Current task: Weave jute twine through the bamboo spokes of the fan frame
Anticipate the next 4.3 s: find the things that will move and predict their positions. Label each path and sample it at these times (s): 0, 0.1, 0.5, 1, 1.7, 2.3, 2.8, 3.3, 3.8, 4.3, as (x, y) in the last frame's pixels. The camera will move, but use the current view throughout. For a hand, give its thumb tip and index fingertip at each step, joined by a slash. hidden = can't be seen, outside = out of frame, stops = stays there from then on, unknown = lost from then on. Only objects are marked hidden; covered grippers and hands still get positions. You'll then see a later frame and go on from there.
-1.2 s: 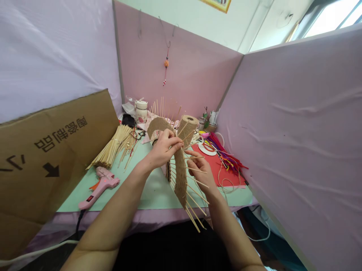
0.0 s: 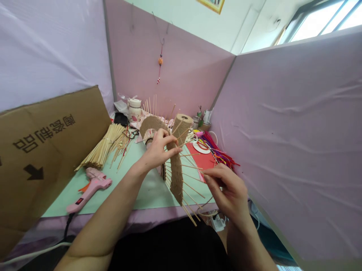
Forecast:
woven bamboo fan frame: (169, 154) (169, 154) (169, 153) (168, 154) (168, 150) (162, 143) (161, 131) stops
jute twine strand: (203, 173) (202, 177) (190, 181) (189, 180) (207, 199) (194, 202) (193, 192) (193, 193) (193, 193) (196, 191)
left hand: (182, 148)/(177, 146) (182, 148)/(177, 146) (182, 149)/(178, 146) (185, 161)/(176, 144) (186, 159)/(178, 142) (185, 141)/(177, 138) (178, 130)/(173, 124) (176, 151)/(180, 143) (181, 154)/(181, 145) (182, 152)/(180, 145)
right hand: (206, 177)/(202, 177) (205, 181)/(202, 180) (189, 176)/(194, 184) (185, 176)/(193, 185) (213, 201)/(209, 201) (185, 177)/(189, 181) (180, 161)/(179, 164) (179, 162)/(179, 166) (180, 162)/(179, 166) (192, 170)/(189, 169)

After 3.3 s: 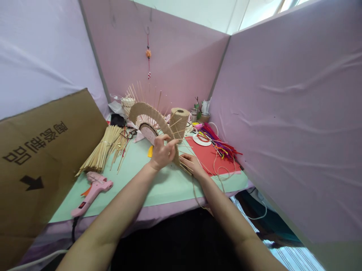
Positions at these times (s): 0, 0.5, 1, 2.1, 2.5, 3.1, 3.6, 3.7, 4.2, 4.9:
woven bamboo fan frame: (156, 128) (155, 128) (155, 128) (157, 128) (159, 120) (167, 122) (169, 127) stops
jute twine strand: (194, 187) (194, 187) (197, 184) (204, 182) (203, 174) (200, 154) (199, 161) (200, 163) (204, 165) (227, 162)
left hand: (173, 147)/(176, 138) (179, 149)/(178, 140) (179, 147)/(177, 141) (177, 131)/(173, 130) (181, 115)/(178, 115) (175, 146)/(173, 149) (187, 142)/(193, 141) (188, 143)/(194, 142) (192, 149)/(194, 145) (193, 149)/(193, 145)
right hand: (178, 157)/(178, 161) (178, 157)/(179, 162) (191, 164)/(188, 163) (197, 163)/(194, 167) (193, 157)/(191, 158) (194, 145)/(193, 155) (199, 160)/(197, 155) (201, 164)/(198, 158) (207, 168)/(202, 164) (225, 159)/(222, 163)

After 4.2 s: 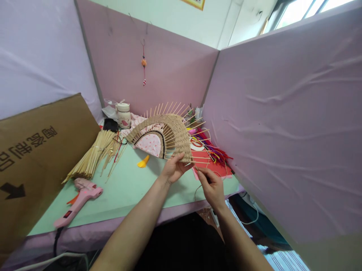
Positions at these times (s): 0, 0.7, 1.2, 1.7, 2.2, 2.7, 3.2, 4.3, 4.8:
jute twine strand: (196, 170) (217, 166) (188, 176) (212, 160) (213, 161) (212, 158) (194, 153) (198, 155) (200, 154)
left hand: (185, 154)/(186, 150) (186, 154)/(186, 150) (184, 153)/(185, 151) (186, 157)/(188, 156) (187, 157)/(190, 157) (187, 158)/(189, 157) (185, 161)/(188, 159) (189, 163)/(188, 160) (192, 165)/(189, 161)
right hand: (198, 172)/(194, 168) (215, 163)/(213, 167) (189, 177)/(190, 183) (209, 156)/(208, 159) (212, 159)/(211, 160) (212, 156)/(211, 157) (192, 150)/(192, 152) (198, 150)/(198, 153) (199, 150)/(199, 153)

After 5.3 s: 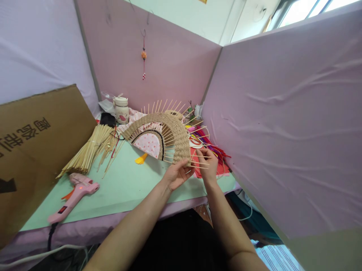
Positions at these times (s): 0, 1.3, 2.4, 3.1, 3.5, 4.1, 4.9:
woven bamboo fan frame: (160, 134) (159, 136) (155, 139) (155, 140) stops
jute twine strand: (197, 153) (212, 152) (188, 150) (196, 154) (206, 147) (182, 144) (184, 148)
left hand: (189, 160)/(189, 158) (188, 165)/(186, 163) (177, 163)/(185, 160) (177, 163)/(178, 166) (172, 168)/(176, 166) (173, 170)/(180, 165) (175, 173)/(176, 170)
right hand: (197, 150)/(197, 152) (212, 152)/(211, 152) (185, 146)/(187, 150) (192, 152)/(194, 155) (202, 141)/(203, 144) (181, 141)/(181, 144) (180, 144)/(183, 146)

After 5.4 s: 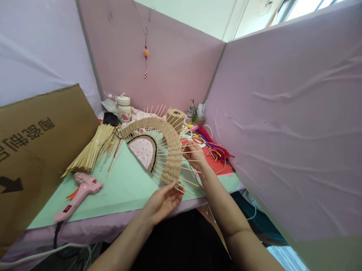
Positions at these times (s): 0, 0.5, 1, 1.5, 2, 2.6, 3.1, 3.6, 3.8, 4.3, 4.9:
jute twine strand: (186, 149) (186, 152) (186, 148) (204, 150) (201, 142) (184, 141) (199, 144) (199, 134) (197, 134) (183, 144) (183, 141)
left hand: (176, 184)/(179, 186) (181, 152)/(173, 139) (182, 156)/(176, 140) (181, 158)/(177, 142) (181, 159)/(177, 143) (181, 160)/(182, 145) (180, 160)/(182, 147) stops
right hand: (185, 140)/(187, 144) (182, 141)/(185, 146) (182, 141)/(185, 143) (200, 143)/(202, 141) (196, 137)/(198, 136) (178, 137)/(180, 137) (195, 133)/(196, 130) (194, 125)/(196, 121) (192, 124)/(194, 122) (169, 135)/(169, 137) (175, 139)/(175, 137)

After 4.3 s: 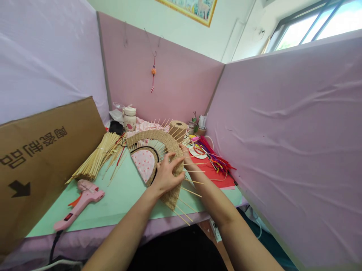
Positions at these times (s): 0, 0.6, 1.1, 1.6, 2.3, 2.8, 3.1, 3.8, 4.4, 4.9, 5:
woven bamboo fan frame: (159, 156) (159, 156) (160, 157) (154, 160) (153, 165) (156, 166) stops
jute twine strand: (186, 154) (185, 152) (183, 158) (173, 153) (173, 148) (174, 149) (176, 144) (174, 126) (169, 138) (164, 137) (164, 137)
left hand: (182, 171)/(185, 158) (182, 172)/(185, 159) (178, 173)/(174, 154) (168, 144)/(157, 134) (161, 147)/(158, 135) (168, 147)/(158, 136) (166, 148)/(156, 136) (165, 150)/(157, 137) (166, 152)/(158, 137) (158, 143)/(155, 139) (157, 140)/(153, 141)
right hand: (172, 145)/(172, 148) (178, 150)/(177, 147) (175, 152)/(172, 149) (168, 152)/(164, 148) (165, 144)/(167, 148) (169, 143)/(169, 145) (169, 142)/(171, 143) (174, 121)/(174, 120) (166, 133)/(167, 135) (158, 134)/(161, 136) (158, 134)/(161, 136)

